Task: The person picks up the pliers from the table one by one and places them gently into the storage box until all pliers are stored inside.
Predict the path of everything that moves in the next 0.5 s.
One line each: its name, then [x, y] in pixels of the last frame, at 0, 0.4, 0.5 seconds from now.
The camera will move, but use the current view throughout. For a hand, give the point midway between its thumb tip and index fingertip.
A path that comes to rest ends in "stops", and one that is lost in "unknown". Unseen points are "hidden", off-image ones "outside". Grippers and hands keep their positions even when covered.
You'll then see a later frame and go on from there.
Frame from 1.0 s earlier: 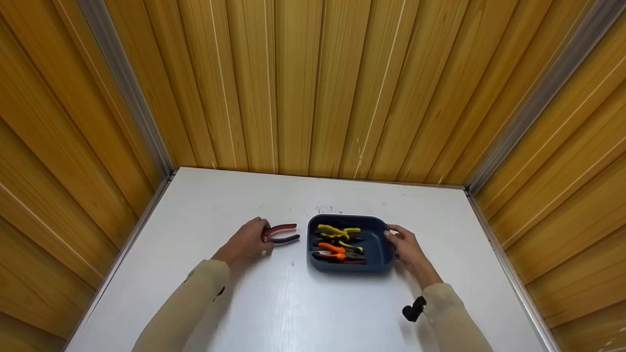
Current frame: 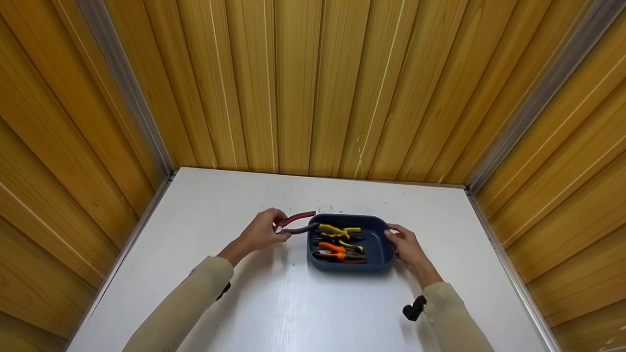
red and dark handled pliers: [294, 223] [304, 221] [308, 221]
left hand: [293, 232] [304, 229] [306, 229]

